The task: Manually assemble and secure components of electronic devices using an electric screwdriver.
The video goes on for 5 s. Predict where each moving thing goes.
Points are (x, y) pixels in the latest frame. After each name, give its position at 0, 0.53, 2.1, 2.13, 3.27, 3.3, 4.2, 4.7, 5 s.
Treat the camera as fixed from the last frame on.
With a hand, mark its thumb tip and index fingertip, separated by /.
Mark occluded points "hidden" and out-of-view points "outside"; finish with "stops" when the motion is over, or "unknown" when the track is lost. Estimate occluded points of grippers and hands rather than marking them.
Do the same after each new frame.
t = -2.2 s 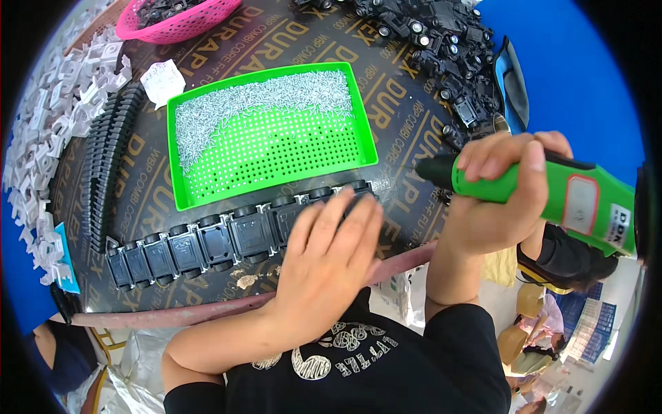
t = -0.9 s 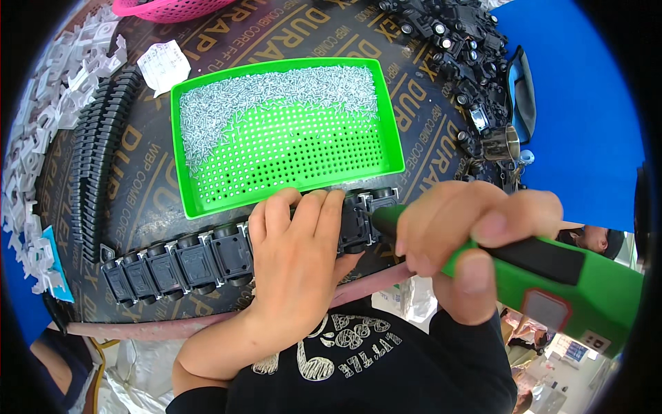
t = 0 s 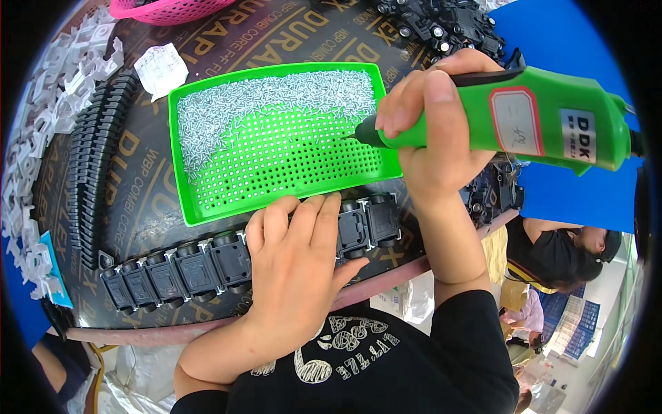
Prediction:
green electric screwdriver: (494, 116) (542, 203) (492, 123) (490, 122) (516, 301) (513, 300) (524, 294) (528, 299) (525, 302)
left hand: (351, 263)/(337, 198) (348, 263)/(339, 202) (348, 261)/(337, 201) (349, 261)/(337, 201) (341, 256)/(340, 199) (341, 256)/(338, 200) (362, 261)/(368, 248) (363, 264)/(362, 251) (351, 266)/(343, 196)
right hand: (439, 78)/(446, 54) (558, 179)/(558, 119) (424, 86)/(434, 59) (425, 86)/(434, 59) (446, 299)/(481, 262) (439, 301)/(464, 276) (538, 331)/(568, 286) (555, 339)/(577, 296) (527, 337)/(562, 282)

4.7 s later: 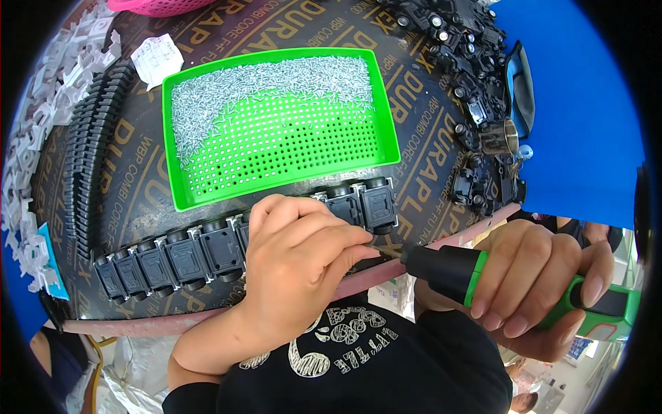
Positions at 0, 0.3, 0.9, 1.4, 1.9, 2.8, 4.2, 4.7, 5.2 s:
green electric screwdriver: (536, 290) (534, 291) (494, 293) (500, 97) (516, 127) (501, 302) (488, 110) (469, 327) (457, 293)
left hand: (360, 253)/(359, 239) (348, 255)/(339, 182) (342, 249)/(338, 186) (341, 251)/(329, 184) (338, 253)/(328, 186) (332, 243)/(328, 184) (306, 273)/(287, 201) (297, 263)/(282, 198) (303, 266)/(288, 202)
right hand: (564, 334)/(588, 286) (535, 330)/(574, 268) (396, 324)/(418, 304) (449, 54)/(448, 23) (500, 95)/(495, 43) (417, 280)/(461, 236) (419, 63)/(432, 44) (443, 368)/(517, 292) (318, 297)/(361, 244)

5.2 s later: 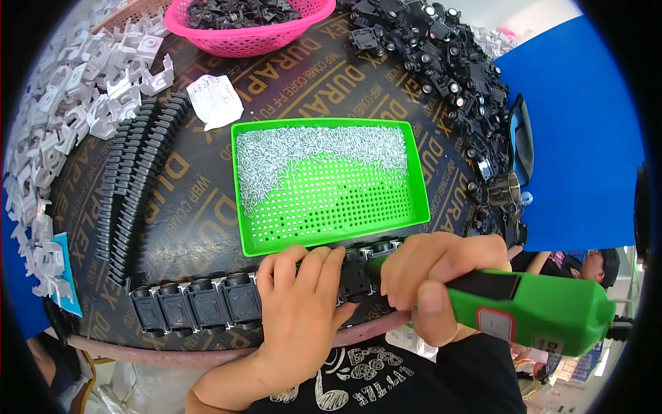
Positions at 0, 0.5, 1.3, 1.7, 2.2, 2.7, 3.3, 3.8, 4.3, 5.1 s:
green electric screwdriver: (490, 298) (489, 192) (488, 318) (457, 335) (493, 202) (469, 187) (498, 333) (491, 337) (504, 333) (488, 339)
left hand: (345, 306)/(339, 252) (352, 307)/(339, 250) (349, 305)/(336, 252) (348, 305)/(336, 253) (351, 306)/(340, 255) (352, 303)/(340, 251) (349, 299)/(345, 246) (353, 300)/(348, 252) (356, 301)/(357, 294) (347, 303)/(341, 251)
right hand: (403, 316)/(435, 278) (432, 167)/(446, 138) (465, 354)/(509, 302) (370, 343)/(388, 321) (452, 173)/(459, 142) (411, 156)/(418, 129) (480, 334)/(501, 293) (467, 365)/(494, 333) (521, 358)/(542, 323) (479, 358)/(509, 315)

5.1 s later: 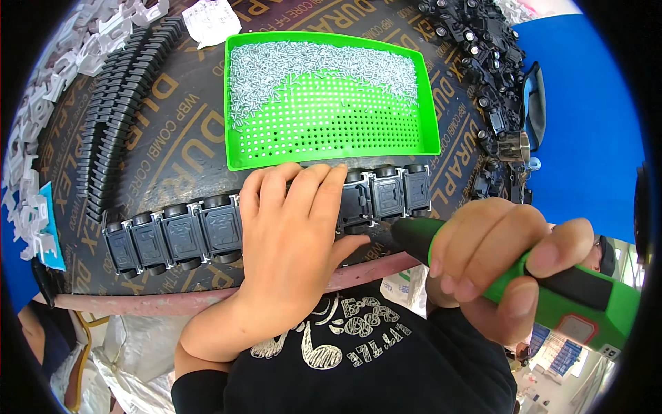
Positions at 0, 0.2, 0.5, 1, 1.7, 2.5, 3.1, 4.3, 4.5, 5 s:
green electric screwdriver: (528, 282) (500, 275) (503, 278) (508, 152) (505, 148) (560, 275) (517, 276) (552, 212) (564, 215) (514, 99)
left hand: (344, 240)/(340, 175) (339, 238)/(334, 175) (340, 237)/(338, 178) (343, 247)/(329, 181) (351, 246)/(332, 178) (347, 241)/(339, 178) (343, 239)/(336, 178) (356, 301)/(363, 238) (364, 282)/(381, 237) (365, 251)/(402, 214)
right hand: (516, 308)/(553, 251) (443, 306)/(486, 260) (448, 262)/(481, 236) (422, 103)/(443, 80) (425, 106)/(443, 77) (587, 294)/(607, 237) (464, 290)/(500, 224) (549, 172)/(550, 168) (579, 173)/(577, 156) (458, 51)/(472, 36)

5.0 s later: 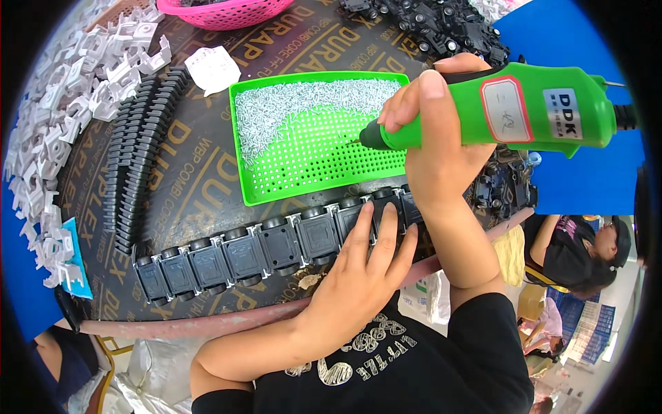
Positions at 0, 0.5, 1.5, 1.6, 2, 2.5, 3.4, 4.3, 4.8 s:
green electric screwdriver: (486, 110) (483, 106) (530, 204) (513, 262) (441, 265) (502, 227) (509, 240) (477, 150) (453, 101)
left hand: (378, 265)/(407, 229) (320, 277)/(310, 225) (326, 288)/(284, 230) (331, 280)/(303, 215) (326, 262)/(308, 208) (332, 263)/(312, 210) stops
right hand: (430, 77)/(442, 59) (427, 74)/(436, 59) (550, 162)/(539, 102) (525, 229)/(528, 153) (375, 264)/(402, 192) (492, 206)/(494, 166) (519, 220)/(516, 147) (431, 114)/(439, 73) (391, 76)/(396, 52)

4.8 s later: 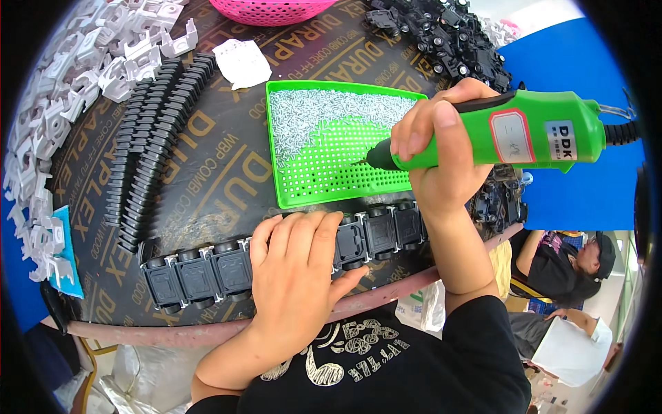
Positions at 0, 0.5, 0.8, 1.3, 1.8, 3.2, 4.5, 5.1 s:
green electric screwdriver: (490, 132) (514, 282) (482, 293) (543, 249) (497, 170) (493, 288) (537, 151) (540, 148)
left hand: (352, 272)/(337, 219) (348, 268)/(339, 214) (350, 269)/(334, 215) (355, 271)/(336, 219) (354, 269)/(332, 219) (337, 266)/(333, 212) (377, 294)/(345, 237) (348, 267)/(333, 239)
right hand: (443, 103)/(448, 82) (498, 304)/(522, 254) (429, 332)/(451, 305) (538, 249)/(547, 214) (453, 146)/(460, 121) (383, 288)/(409, 261) (523, 132)/(522, 122) (527, 129)/(528, 117)

